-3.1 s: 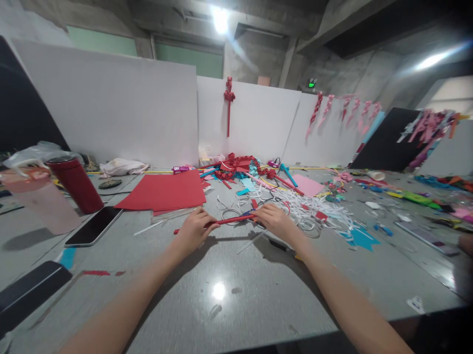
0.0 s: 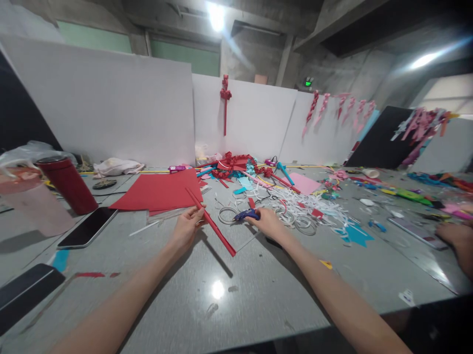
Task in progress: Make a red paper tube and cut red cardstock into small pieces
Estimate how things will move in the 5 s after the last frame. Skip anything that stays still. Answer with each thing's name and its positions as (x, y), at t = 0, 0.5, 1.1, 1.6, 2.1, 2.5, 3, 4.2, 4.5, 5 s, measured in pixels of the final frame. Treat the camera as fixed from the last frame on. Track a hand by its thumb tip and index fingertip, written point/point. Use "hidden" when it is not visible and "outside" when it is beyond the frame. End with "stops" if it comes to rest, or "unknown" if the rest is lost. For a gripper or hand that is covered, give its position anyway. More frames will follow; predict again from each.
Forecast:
long red paper tube: (211, 222) (205, 227) (215, 234) (216, 239) (216, 239) (215, 238) (216, 236) (213, 236) stops
blue hot glue gun: (250, 214) (251, 205) (259, 195) (262, 193) (261, 194) (259, 195) (256, 196) (246, 204) (244, 205) (242, 208)
left hand: (206, 209)/(207, 208) (208, 211)/(211, 210) (222, 221)/(223, 224) (225, 225)/(226, 226) (225, 225)/(226, 226) (225, 224)/(226, 226) (224, 223)/(225, 226) (222, 219)/(221, 223) stops
right hand: (248, 218)/(254, 219) (252, 212)/(256, 210) (259, 204)/(263, 201) (262, 203)/(266, 200) (262, 204)/(266, 200) (261, 205)/(264, 204) (258, 207)/(260, 202) (253, 212)/(254, 211) (252, 214)/(253, 207) (251, 217)/(249, 210)

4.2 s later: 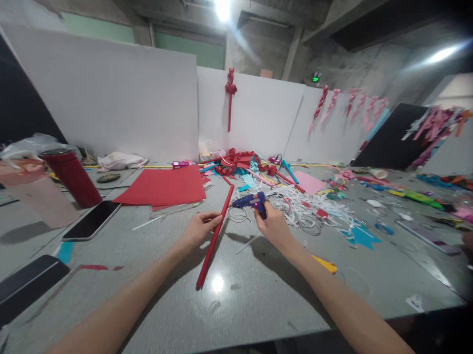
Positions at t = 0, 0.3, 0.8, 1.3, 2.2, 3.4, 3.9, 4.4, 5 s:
long red paper tube: (217, 233) (216, 233) (215, 232) (215, 231) (214, 229) (211, 225) (217, 221) (220, 214) (224, 212)
blue hot glue gun: (251, 202) (249, 203) (247, 206) (244, 210) (237, 219) (243, 217) (260, 211) (275, 215) (275, 215)
right hand: (257, 210)/(259, 209) (256, 213)/(257, 205) (255, 215)/(253, 208) (252, 217)/(250, 210) (248, 225)/(241, 220) (251, 223)/(250, 220) (264, 215)/(268, 213) (231, 230)/(232, 223) (241, 221)/(239, 219)

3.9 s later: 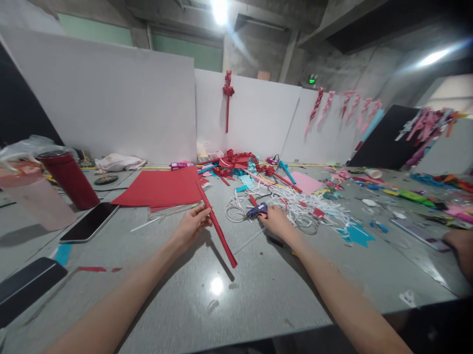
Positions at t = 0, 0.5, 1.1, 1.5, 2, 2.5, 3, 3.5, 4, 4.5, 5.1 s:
long red paper tube: (215, 221) (218, 215) (222, 213) (224, 216) (226, 215) (227, 211) (226, 216) (221, 219) (218, 211) (213, 205) (225, 212)
blue hot glue gun: (257, 211) (271, 214) stops
left hand: (213, 210)/(212, 211) (220, 215)/(217, 215) (207, 207)/(204, 206) (212, 210)/(209, 209) (207, 206)/(204, 205) (196, 201)/(194, 206) (222, 220)/(219, 225) (226, 222)/(225, 221) (210, 208)/(211, 210) (198, 201)/(195, 206) (203, 211)/(202, 211)
right hand: (262, 215)/(266, 213) (229, 230)/(230, 224) (239, 221)/(237, 220) (236, 224)/(234, 222) (237, 222)/(235, 221) (240, 219)/(237, 218) (237, 222)/(233, 221) (235, 225)/(231, 223) (242, 219)/(240, 216) (248, 215)/(247, 213) (248, 218)/(247, 211)

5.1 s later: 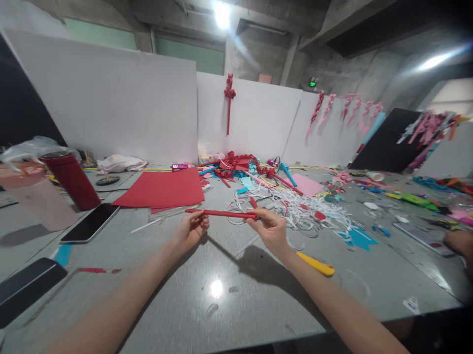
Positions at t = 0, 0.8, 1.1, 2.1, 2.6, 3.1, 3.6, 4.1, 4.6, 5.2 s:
long red paper tube: (225, 213) (256, 195) (271, 202) (260, 192) (236, 197) (233, 198) (231, 201) (228, 204) (230, 203) (214, 207)
left hand: (204, 213)/(202, 213) (203, 208)/(202, 211) (204, 209)/(202, 213) (206, 207)/(200, 220) (210, 210)/(199, 226) (204, 207)/(202, 223) (210, 214)/(208, 217) (208, 215)/(207, 216) (207, 212)/(205, 216) (215, 212)/(217, 210)
right hand: (248, 221)/(247, 213) (291, 189)/(291, 198) (287, 191)/(293, 201) (283, 192)/(282, 192) (270, 199)/(268, 198) (269, 200)/(267, 198) (267, 201)/(266, 199) (266, 203)/(263, 201) (267, 202)/(265, 200) (243, 219)/(243, 218)

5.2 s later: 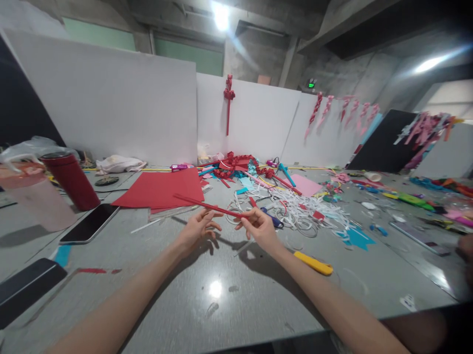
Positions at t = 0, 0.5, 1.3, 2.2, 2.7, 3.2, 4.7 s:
long red paper tube: (214, 207) (200, 210) (196, 216) (211, 203) (222, 209) (226, 207) (205, 224)
blue hot glue gun: (271, 218) (258, 214) (278, 195) (267, 193) stops
short red paper strip: (225, 183) (225, 183) (225, 183) (225, 183) (225, 183) (224, 180) (245, 209)
left hand: (216, 212)/(217, 210) (204, 207)/(204, 211) (201, 208)/(201, 213) (209, 202)/(208, 203) (213, 200)/(208, 202) (226, 213)/(222, 211) (226, 240)/(231, 242)
right hand: (243, 219)/(243, 218) (260, 214)/(262, 212) (273, 203)/(280, 200) (275, 200)/(277, 193) (255, 189)/(254, 186) (224, 185)/(226, 181) (249, 209)/(247, 219)

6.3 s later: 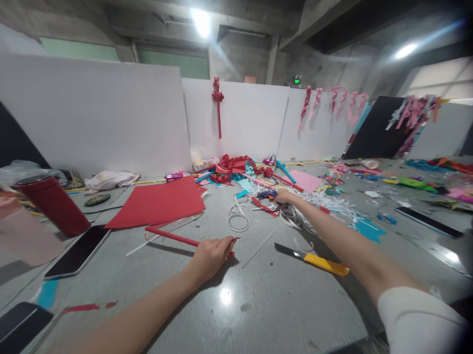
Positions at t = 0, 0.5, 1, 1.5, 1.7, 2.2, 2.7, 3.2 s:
long red paper tube: (190, 242) (191, 242) (187, 241) (188, 242) (189, 241) (181, 238) (184, 238) (220, 225)
blue hot glue gun: (268, 195) (280, 178) (267, 195) (269, 194) (271, 196) (260, 201) (259, 200) (265, 196)
left hand: (233, 246)/(233, 245) (233, 245)/(233, 246) (232, 243)/(231, 243) (231, 243)/(232, 244) (232, 244)/(233, 244) (224, 224)/(221, 213) (223, 225)/(225, 231) (258, 207)/(256, 213)
right hand: (271, 199)/(273, 196) (277, 186)/(281, 189) (268, 206)/(269, 205) (266, 202)/(269, 204) (262, 207)/(272, 210) (257, 216)/(261, 215) (256, 214)/(259, 214) (262, 206)/(265, 210)

